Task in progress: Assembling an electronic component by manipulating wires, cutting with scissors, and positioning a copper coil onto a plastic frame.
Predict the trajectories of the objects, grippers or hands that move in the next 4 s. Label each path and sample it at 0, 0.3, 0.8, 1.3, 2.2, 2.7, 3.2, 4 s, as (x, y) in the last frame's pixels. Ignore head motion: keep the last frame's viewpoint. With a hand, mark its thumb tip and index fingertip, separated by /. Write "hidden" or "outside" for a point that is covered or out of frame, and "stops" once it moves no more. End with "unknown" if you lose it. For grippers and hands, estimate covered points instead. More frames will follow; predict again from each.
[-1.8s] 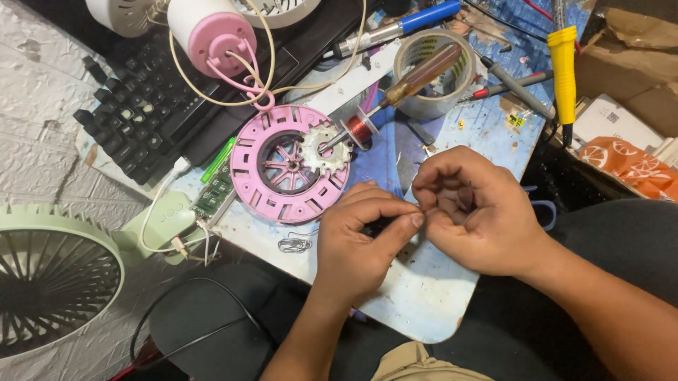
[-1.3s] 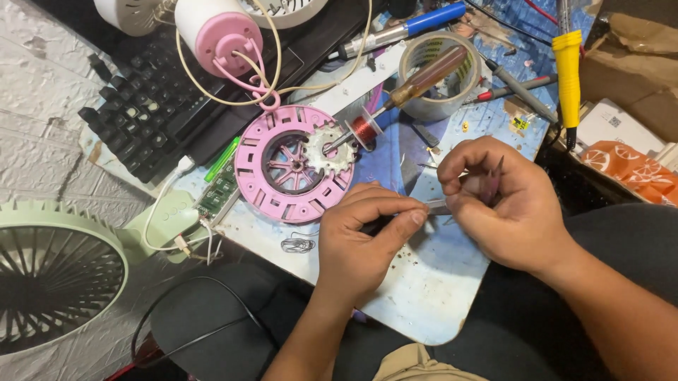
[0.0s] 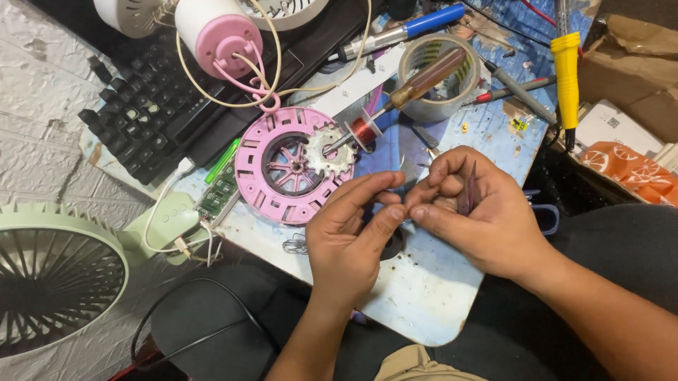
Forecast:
pink metal tweezers: (470, 193) (470, 191) (465, 193) (466, 192) (467, 191) (467, 191) (468, 187) (483, 176)
left hand: (399, 206)/(394, 178) (398, 208)/(388, 177) (398, 209)/(386, 181) (392, 207)/(381, 179) (392, 205)/(379, 180) (391, 204)/(379, 181) (391, 204)/(377, 177) (380, 207)/(370, 189)

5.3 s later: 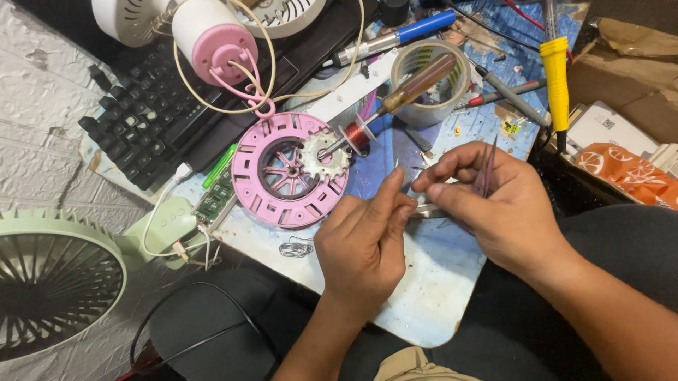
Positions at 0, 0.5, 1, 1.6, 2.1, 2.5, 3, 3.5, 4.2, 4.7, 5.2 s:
pink metal tweezers: (485, 173) (490, 168) (490, 169) (481, 158) (417, 262) (423, 243) stops
small silver scissors: hidden hidden (431, 168) (431, 168) (431, 168) (431, 168) (423, 177) (405, 192) (392, 188) (405, 208) (414, 221)
tiny component with thin wire: (413, 198) (419, 205) (417, 209) (410, 207) hidden hidden hidden (404, 194) (394, 189) (393, 205) (400, 211)
left hand: (399, 204)/(396, 174) (404, 204)/(385, 168) (405, 205)/(388, 167) (400, 204)/(406, 208) (393, 207)/(398, 216) (397, 205)/(400, 213) (394, 202)/(400, 211) (394, 202)/(401, 196) (386, 195)/(390, 192) (384, 216)/(389, 214) (390, 213)/(392, 216)
right hand: (432, 192)/(439, 176) (432, 191)/(442, 163) (432, 190)/(441, 164) (467, 174)/(454, 138) (435, 263)/(430, 256) (440, 227)/(442, 168) (452, 186)/(429, 158) (423, 198)/(413, 184) (420, 196)/(410, 181) (436, 246)/(421, 214) (435, 250)/(415, 223)

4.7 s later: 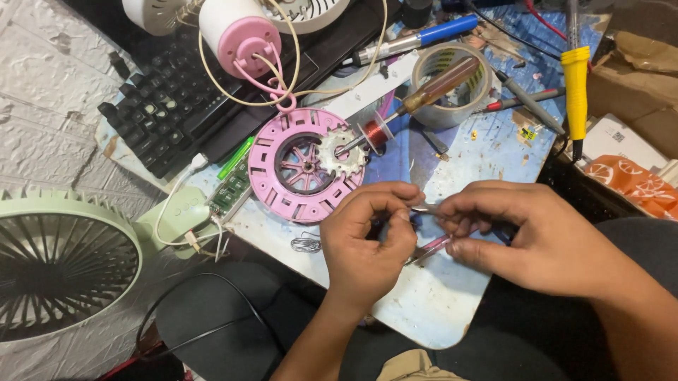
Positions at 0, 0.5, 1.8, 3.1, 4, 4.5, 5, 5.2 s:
small silver scissors: (427, 211) (434, 225) (435, 174) (453, 172) stops
tiny component with thin wire: (410, 207) (416, 214) hidden (414, 201) (417, 204) (419, 204) (417, 213) (419, 217)
left hand: (400, 218)/(405, 216) (406, 215)/(409, 218) (411, 209)/(414, 196) (402, 205)/(405, 190) (406, 205)/(411, 203) (409, 205)/(412, 200) (411, 209)/(414, 211) (412, 217)/(416, 219)
right hand: (450, 251)/(435, 218) (449, 255)/(428, 227) (445, 210)/(430, 178) (420, 205)/(418, 202) (423, 209)/(420, 202) (422, 210)/(438, 207) (425, 221)/(451, 215) (421, 223)/(452, 219)

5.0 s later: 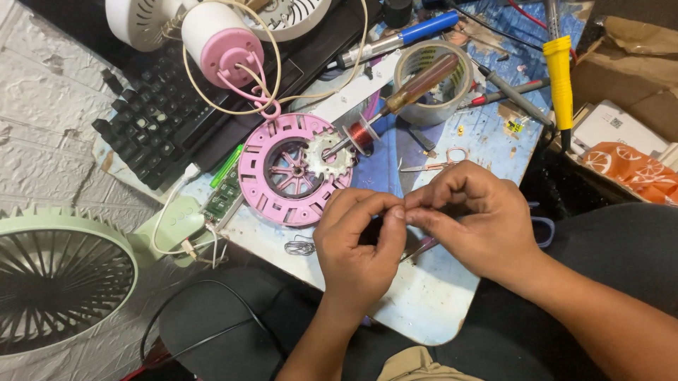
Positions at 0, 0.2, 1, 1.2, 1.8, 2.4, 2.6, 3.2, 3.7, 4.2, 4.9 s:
tiny component with thin wire: (404, 208) (406, 212) (414, 211) (416, 212) (417, 207) (418, 207) (410, 207) (404, 211) (406, 206) (405, 212) (403, 206)
left hand: (396, 204)/(400, 207) (397, 212)/(401, 214) (406, 214)/(409, 223) (405, 215)/(411, 221) (405, 215)/(409, 219) (403, 215)/(409, 217) (399, 209)/(405, 212) (397, 210)/(398, 204) (392, 213)/(394, 209) (389, 212)/(392, 210) (392, 212)/(389, 194)
right hand: (412, 215)/(437, 208) (409, 218)/(438, 213) (420, 218)/(416, 211) (423, 213)/(420, 213) (429, 207)/(423, 206) (429, 210)/(424, 206) (425, 213)/(410, 194) (407, 218)/(409, 198) (416, 212)/(410, 198) (415, 207)/(404, 205) (419, 203)/(409, 191)

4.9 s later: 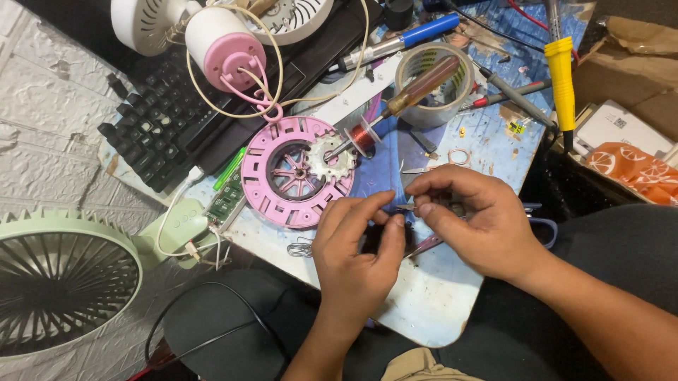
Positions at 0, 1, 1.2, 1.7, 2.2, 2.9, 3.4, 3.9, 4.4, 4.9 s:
left hand: (395, 214)/(391, 195) (400, 211)/(400, 203) (399, 212)/(402, 207) (402, 209)/(406, 199) (402, 211)/(404, 201) (385, 219)/(392, 191) (398, 213)/(401, 216) (378, 219)/(382, 187) (399, 211)/(402, 209) (359, 235)/(369, 197)
right hand: (421, 204)/(411, 192) (422, 204)/(412, 185) (421, 203)/(413, 186) (419, 203)/(411, 185) (420, 202)/(412, 184) (420, 202)/(412, 184) (422, 204)/(412, 185) (422, 205)/(411, 185) (420, 205)/(412, 185) (480, 176)/(474, 158)

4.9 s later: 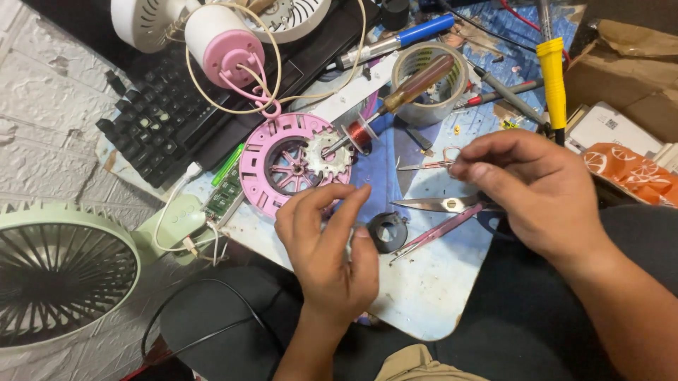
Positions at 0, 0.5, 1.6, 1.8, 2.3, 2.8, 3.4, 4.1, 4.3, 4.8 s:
pink metal tweezers: (439, 231) (439, 231) (412, 263) (427, 257) (428, 259) (437, 258) (434, 259) (431, 263) (438, 260) (409, 279)
left hand: (356, 227)/(365, 190) (301, 243)/(305, 236) (389, 294)/(386, 277) (392, 290)/(387, 277) (410, 289)/(403, 275) (416, 291)/(419, 265) (400, 285)/(399, 265) (410, 285)/(405, 266) (419, 285)/(412, 264) (366, 285)/(369, 271)
right hand: (473, 171)/(468, 154) (449, 235)/(437, 227) (445, 252)/(423, 239) (468, 238)/(435, 235) (468, 238)/(434, 241) (477, 236)/(437, 238) (460, 252)/(441, 241) (455, 242)/(440, 244) (467, 229)/(452, 241) (444, 277)/(420, 263)

